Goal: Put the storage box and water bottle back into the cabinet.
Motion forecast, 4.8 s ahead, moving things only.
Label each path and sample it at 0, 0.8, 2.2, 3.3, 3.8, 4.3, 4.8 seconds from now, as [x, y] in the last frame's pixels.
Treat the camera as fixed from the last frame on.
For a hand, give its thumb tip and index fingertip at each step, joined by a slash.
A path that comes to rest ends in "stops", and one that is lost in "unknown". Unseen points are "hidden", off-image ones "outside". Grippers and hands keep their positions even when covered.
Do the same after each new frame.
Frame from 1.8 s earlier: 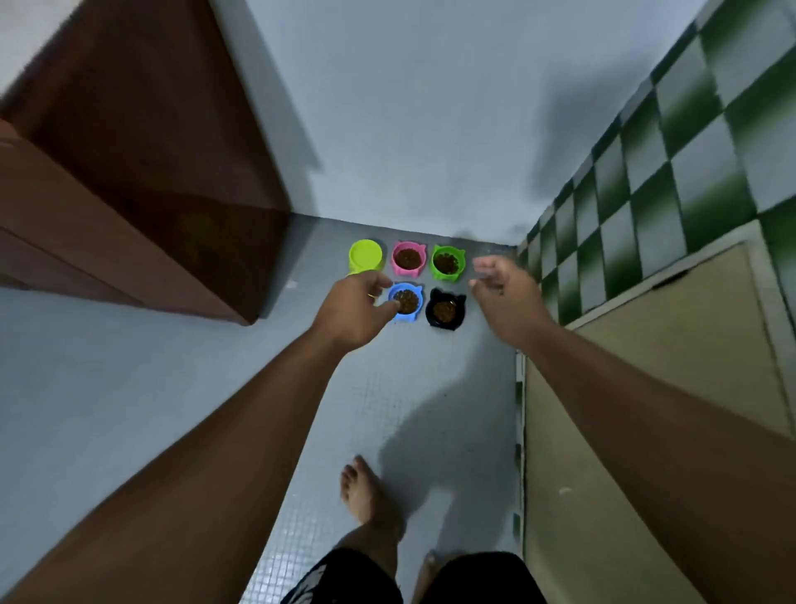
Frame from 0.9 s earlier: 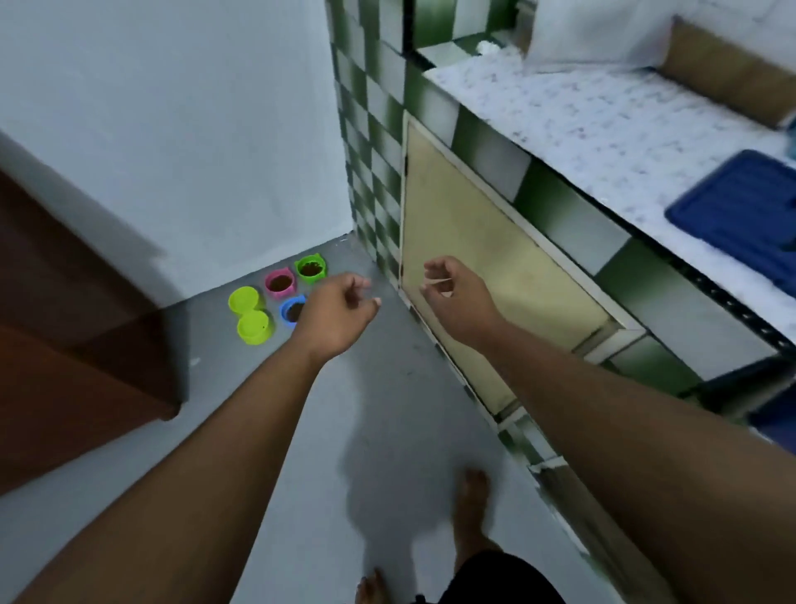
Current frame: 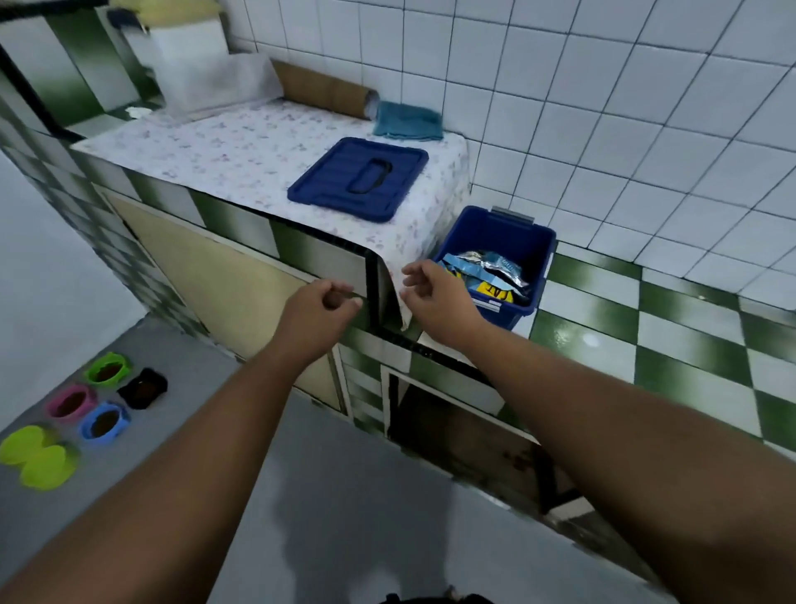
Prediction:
blue lid with black handle: [359, 178] [359, 178] [439, 210] [493, 256] [490, 265] stops
left hand: [356, 297]/[353, 290] [313, 176]/[288, 158] [388, 196]/[384, 186] [443, 243]/[438, 229] [438, 255]/[436, 241] [431, 266]/[452, 244] [434, 322]/[444, 277]
right hand: [404, 291]/[403, 276] [421, 160]/[434, 153] [488, 182]/[507, 173] [540, 226]/[556, 220] [538, 237]/[554, 231] [534, 237]/[541, 215] [501, 213]/[509, 221]

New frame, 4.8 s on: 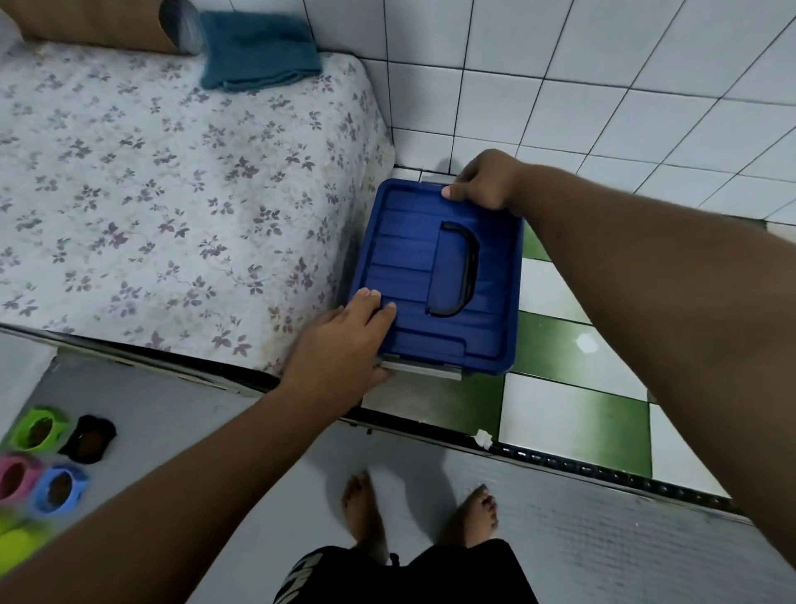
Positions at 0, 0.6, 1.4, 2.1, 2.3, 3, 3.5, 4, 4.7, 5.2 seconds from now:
left hand: [374, 396]/[375, 320] [404, 355]/[379, 311] [417, 353]/[396, 292] [575, 327]/[565, 271] [672, 361]/[658, 304] outside outside outside [682, 306]/[648, 268] [437, 343]/[382, 315]
right hand: [440, 191]/[456, 193] [456, 196]/[458, 189] [458, 219]/[452, 193] [598, 292]/[617, 264] [704, 331]/[722, 301] outside outside outside [701, 255]/[693, 236] [455, 235]/[458, 182]

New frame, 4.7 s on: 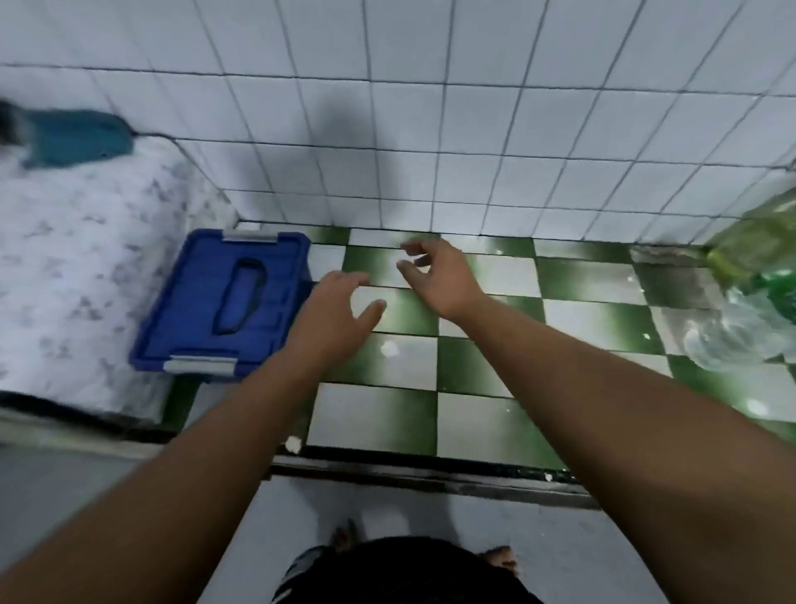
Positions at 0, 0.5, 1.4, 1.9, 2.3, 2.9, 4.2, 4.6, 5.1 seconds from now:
blue lid with black handle: [225, 300] [225, 300] [266, 361] [276, 581] [298, 575] [334, 425] [332, 454] stops
blue plastic storage box: [233, 311] [233, 311] [281, 380] [283, 573] [303, 573] [335, 437] [331, 474] stops
left hand: [384, 301]/[370, 277] [199, 357]/[158, 341] [239, 391]/[168, 362] outside/[169, 544] outside/[240, 538] [318, 445]/[300, 412] [276, 565]/[269, 516] [493, 502]/[468, 442] outside/[761, 352]
right hand: [400, 263]/[403, 250] [231, 269]/[238, 227] [294, 381]/[337, 303] outside/[379, 520] outside/[364, 543] [339, 457]/[364, 422] [284, 564]/[310, 525] [514, 498]/[533, 458] outside

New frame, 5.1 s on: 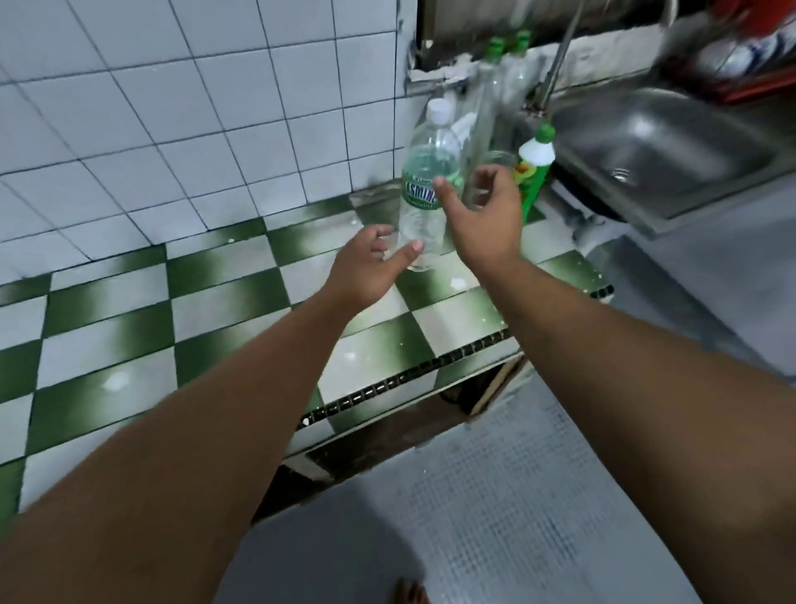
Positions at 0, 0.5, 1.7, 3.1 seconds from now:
clear water bottle with white cap: [428, 189] [427, 189] [168, 580] [261, 448]
left hand: [423, 244]/[397, 235] [438, 200]/[408, 188] outside/[144, 578] [261, 470]/[243, 453]
right hand: [435, 175]/[467, 177] [420, 139]/[450, 131] outside/[103, 590] [231, 457]/[252, 435]

